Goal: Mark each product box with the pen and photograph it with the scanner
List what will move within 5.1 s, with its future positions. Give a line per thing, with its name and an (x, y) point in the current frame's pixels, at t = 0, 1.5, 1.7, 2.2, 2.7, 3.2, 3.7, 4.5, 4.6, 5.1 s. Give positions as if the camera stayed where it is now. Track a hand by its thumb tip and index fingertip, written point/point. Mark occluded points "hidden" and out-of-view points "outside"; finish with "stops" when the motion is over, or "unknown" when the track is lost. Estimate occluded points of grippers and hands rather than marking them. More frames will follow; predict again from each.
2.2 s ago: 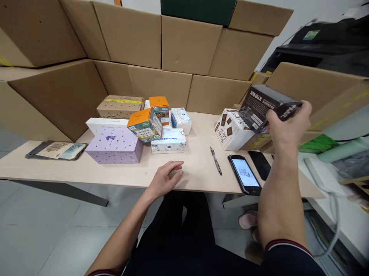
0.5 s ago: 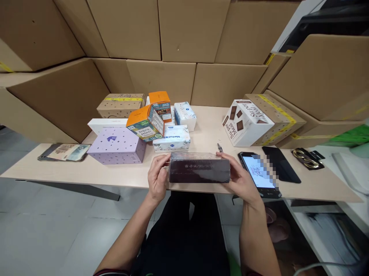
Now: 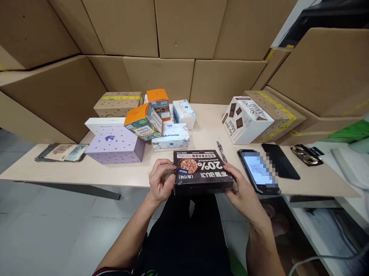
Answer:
pen: (221, 152) (234, 143) (218, 142) (220, 141) (213, 141) (218, 147) (217, 152) (221, 149) (231, 149) (222, 158)
left hand: (174, 175)/(176, 168) (183, 164)/(189, 156) (183, 163)/(190, 156) (184, 163)/(190, 155) (184, 162)/(189, 153) (184, 162)/(189, 153) (185, 162)/(189, 153) (184, 162)/(189, 153) (184, 162)/(189, 153) (178, 159)/(180, 153)
right hand: (225, 184)/(221, 166) (228, 140)/(228, 141) (216, 138)/(207, 141) (212, 140)/(212, 143) (221, 146)/(215, 138) (220, 135)/(204, 147) (200, 148)/(200, 150) (209, 142)/(209, 143) (221, 142)/(220, 140) (226, 162)/(216, 153)

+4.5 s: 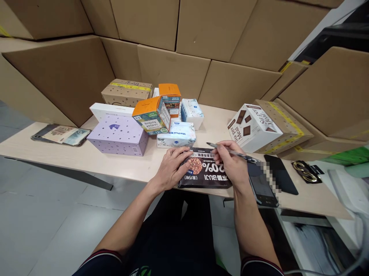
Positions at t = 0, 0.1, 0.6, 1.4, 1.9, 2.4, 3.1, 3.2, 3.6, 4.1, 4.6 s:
dark brown cookie box: (205, 169) (204, 168) (203, 166) (205, 167) (206, 167) (198, 165) stops
pen: (235, 154) (246, 156) (230, 165) stops
black handheld scanner: (262, 184) (262, 184) (262, 184) (259, 182) (256, 188) (218, 177) (218, 177) stops
left hand: (189, 162)/(194, 153) (188, 162)/(193, 153) (183, 157)/(185, 152) (183, 170)/(189, 160) (189, 180)/(199, 168) (198, 172)/(199, 154) (200, 174)/(199, 153) (199, 175)/(199, 154) (199, 175)/(199, 155) (197, 177)/(201, 158) (195, 177)/(202, 163)
right hand: (218, 145)/(216, 146) (229, 146)/(228, 144) (229, 168)/(220, 157) (249, 188)/(265, 181) (234, 198)/(261, 184) (206, 192)/(226, 176) stops

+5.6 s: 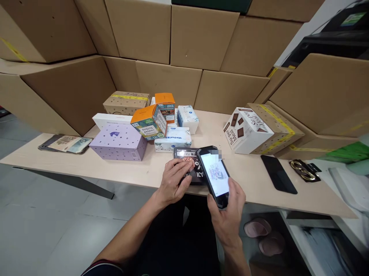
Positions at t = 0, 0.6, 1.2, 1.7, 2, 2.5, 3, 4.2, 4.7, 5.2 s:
dark brown cookie box: (195, 166) (199, 165) (197, 166) (201, 164) (213, 155) (209, 141) (200, 118) (203, 119) stops
black handheld scanner: (215, 176) (240, 182) (262, 188) (259, 186) stops
white Super Meal box: (247, 130) (247, 130) (247, 130) (247, 130) (247, 130) (247, 130) (247, 130) (254, 137) (192, 162) (200, 172)
left hand: (189, 177)/(195, 164) (191, 179)/(197, 166) (184, 187)/(189, 162) (191, 177)/(190, 159) (202, 168)/(201, 153) (198, 171)/(202, 157) (194, 169)/(200, 164) (177, 165)/(185, 160) (156, 163)/(162, 148) (164, 168)/(165, 152)

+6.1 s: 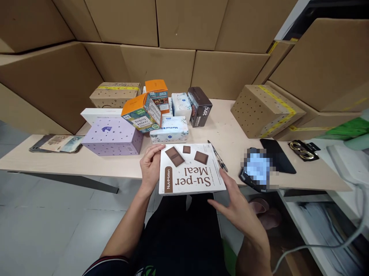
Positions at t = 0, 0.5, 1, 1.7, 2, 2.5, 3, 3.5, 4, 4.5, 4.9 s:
pen: (218, 156) (218, 156) (218, 160) (217, 164) (258, 144) (243, 115) (229, 117) (226, 117) (234, 146) (209, 162) (209, 162)
white Super Meal box: (191, 168) (189, 167) (191, 154) (187, 145) stops
right hand: (212, 197)/(218, 169) (207, 193)/(216, 162) (216, 161)/(212, 146) (218, 151)/(213, 148) (247, 140)/(255, 134) (212, 121)/(215, 120) (204, 126)/(205, 130) (203, 127)/(204, 131) (237, 140)/(232, 131) (227, 150)/(221, 142) (238, 172)/(266, 166)

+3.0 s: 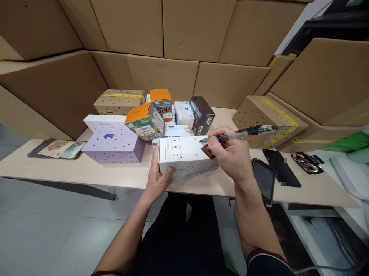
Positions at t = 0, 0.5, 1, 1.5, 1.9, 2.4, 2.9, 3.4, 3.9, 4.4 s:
pen: (239, 134) (237, 135) (242, 161) (216, 178) stops
black handheld scanner: (263, 181) (263, 181) (263, 181) (263, 181) (263, 182) (262, 184) (263, 195) (231, 196) (224, 186) (221, 181)
white Super Meal box: (190, 156) (190, 156) (191, 156) (192, 157) (191, 156) (192, 157) (188, 164) stops
left hand: (171, 167)/(159, 143) (172, 167)/(160, 144) (172, 167)/(159, 143) (171, 167)/(159, 144) (171, 170)/(156, 144) (168, 173)/(148, 148) (202, 224)/(203, 193) (216, 204)/(208, 166) (211, 197)/(204, 162) (208, 192)/(200, 158)
right hand: (209, 138)/(210, 142) (208, 139)/(209, 143) (241, 151)/(236, 141) (231, 161)/(225, 152) (242, 185)/(271, 179) (242, 185)/(273, 177) (237, 203)/(285, 180) (219, 203)/(262, 177) (215, 197)/(257, 172) (212, 194)/(249, 168)

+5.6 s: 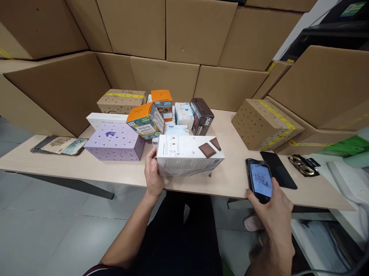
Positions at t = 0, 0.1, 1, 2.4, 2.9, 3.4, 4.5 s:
white Super Meal box: (190, 155) (190, 155) (190, 157) (221, 118) stops
dotted cardboard box with yellow tape: (266, 124) (266, 124) (266, 124) (266, 124) (266, 124) hidden (200, 175)
left hand: (153, 159)/(157, 147) (153, 158)/(159, 147) (150, 160)/(157, 151) (153, 158)/(163, 153) (156, 157)/(167, 156) (152, 161)/(161, 156) unknown
right hand: (247, 188)/(271, 177) (246, 187)/(269, 176) (208, 178)/(213, 150) (225, 126)/(238, 119) (263, 132)/(289, 122) unknown

